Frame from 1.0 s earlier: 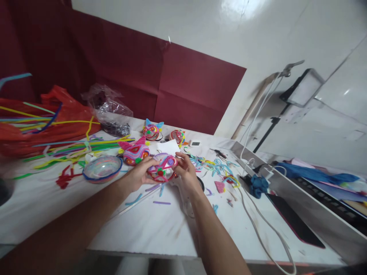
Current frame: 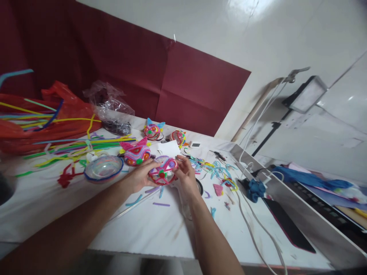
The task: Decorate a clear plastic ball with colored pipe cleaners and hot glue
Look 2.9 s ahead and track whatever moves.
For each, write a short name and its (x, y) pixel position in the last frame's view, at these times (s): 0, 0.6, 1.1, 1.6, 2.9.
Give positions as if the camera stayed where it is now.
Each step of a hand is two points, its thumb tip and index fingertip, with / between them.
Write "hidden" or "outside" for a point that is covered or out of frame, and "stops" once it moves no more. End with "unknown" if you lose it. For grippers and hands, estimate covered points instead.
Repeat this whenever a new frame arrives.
left hand: (164, 164)/(162, 163) (162, 165)/(159, 163) (162, 166)/(158, 163) (162, 165)/(158, 163) (160, 165)/(156, 155)
right hand: (173, 167)/(177, 158) (170, 168)/(176, 158) (159, 176)/(171, 156) (158, 177)/(170, 157) (165, 172)/(174, 154)

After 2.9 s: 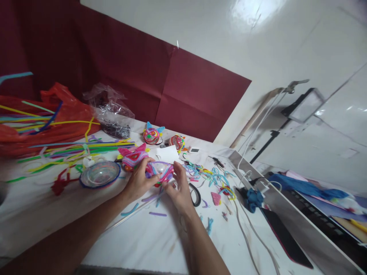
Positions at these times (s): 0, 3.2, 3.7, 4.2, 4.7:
right hand: (163, 182)/(173, 162) (128, 227)/(136, 217) (149, 235)/(151, 228) (155, 237)/(152, 226) (159, 239)/(151, 230)

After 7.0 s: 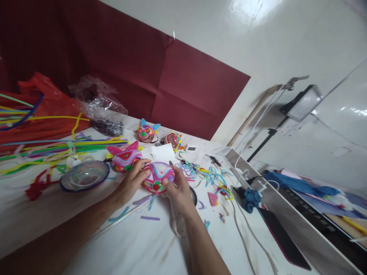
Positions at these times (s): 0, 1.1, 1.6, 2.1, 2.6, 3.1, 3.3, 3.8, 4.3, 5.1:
clear plastic dome with pink, purple and red pipe-cleaner face: (157, 176) (168, 171) (163, 169) (162, 169) (160, 167) (157, 162) (156, 160) (154, 161) (153, 163) (153, 166)
left hand: (149, 168)/(151, 163) (161, 180)/(159, 178) (153, 173)/(150, 170) (149, 172)/(149, 171) (149, 171)/(146, 170) (147, 169)/(144, 169) (146, 168)/(142, 169) (141, 170)/(141, 171) (140, 170)/(141, 172) (140, 171)/(137, 172)
right hand: (164, 180)/(168, 167) (181, 171)/(180, 166) (176, 175)/(177, 166) (173, 177)/(175, 165) (170, 179)/(172, 167) (167, 179)/(171, 167) (165, 180)/(169, 169) (161, 182)/(165, 170) stops

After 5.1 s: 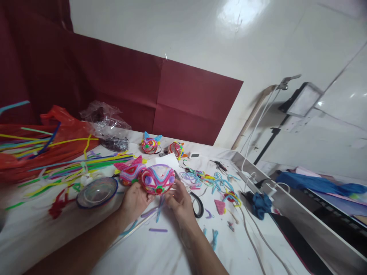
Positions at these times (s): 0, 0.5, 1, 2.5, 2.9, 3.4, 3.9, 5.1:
clear plastic dome with pink, purple and red pipe-cleaner face: (158, 178) (160, 181) (161, 183) (176, 173) (184, 170) (193, 168) (196, 167) (187, 168)
left hand: (146, 183)/(143, 185) (147, 185)/(143, 187) (147, 185)/(146, 187) (155, 185)/(157, 181) (156, 188)/(157, 184) (161, 190)/(160, 186) (178, 181)/(175, 176) (173, 173)/(175, 177)
right hand: (165, 195)/(171, 180) (164, 196)/(171, 181) (165, 196)/(172, 181) (187, 185)/(185, 177) (196, 180)/(195, 175) (204, 177)/(204, 175) (208, 176)/(205, 176) (195, 180)/(197, 178)

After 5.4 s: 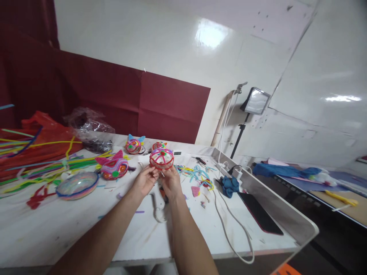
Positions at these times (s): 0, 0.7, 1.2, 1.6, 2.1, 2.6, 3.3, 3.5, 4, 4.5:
clear plastic dome with pink, purple and red pipe-cleaner face: (162, 159) (161, 160) (160, 160) (160, 159) (160, 160) (154, 151) (137, 154) (135, 155) (127, 148) (134, 151)
white hot glue gun: (158, 197) (158, 197) (158, 197) (158, 197) (158, 197) (158, 197) (157, 190) (155, 189) (169, 170) (177, 165)
left hand: (156, 168)/(151, 167) (160, 169)/(156, 167) (159, 167)/(156, 166) (159, 167)/(154, 166) (158, 166)/(155, 166) (149, 159)/(147, 157) (134, 160)/(130, 158) (132, 160)/(128, 159) (124, 154)/(118, 152) (131, 155)/(126, 153)
right hand: (162, 171)/(167, 164) (159, 171)/(165, 166) (159, 169)/(165, 166) (160, 168)/(166, 167) (161, 168)/(167, 169) (165, 165)/(161, 168) (158, 198)/(157, 186) (159, 195)/(159, 183) (168, 178)/(173, 167) (171, 169)/(177, 162)

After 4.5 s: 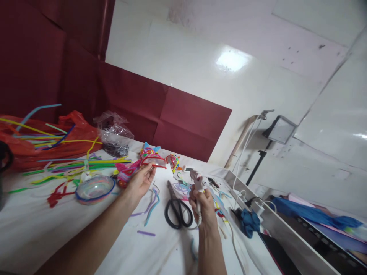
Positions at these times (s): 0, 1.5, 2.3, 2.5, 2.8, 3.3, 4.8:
white hot glue gun: (199, 186) (176, 191) stops
left hand: (151, 166)/(148, 164) (156, 170)/(155, 170) stops
right hand: (193, 190)/(199, 183) (172, 209)/(175, 190) (171, 207)/(176, 191) stops

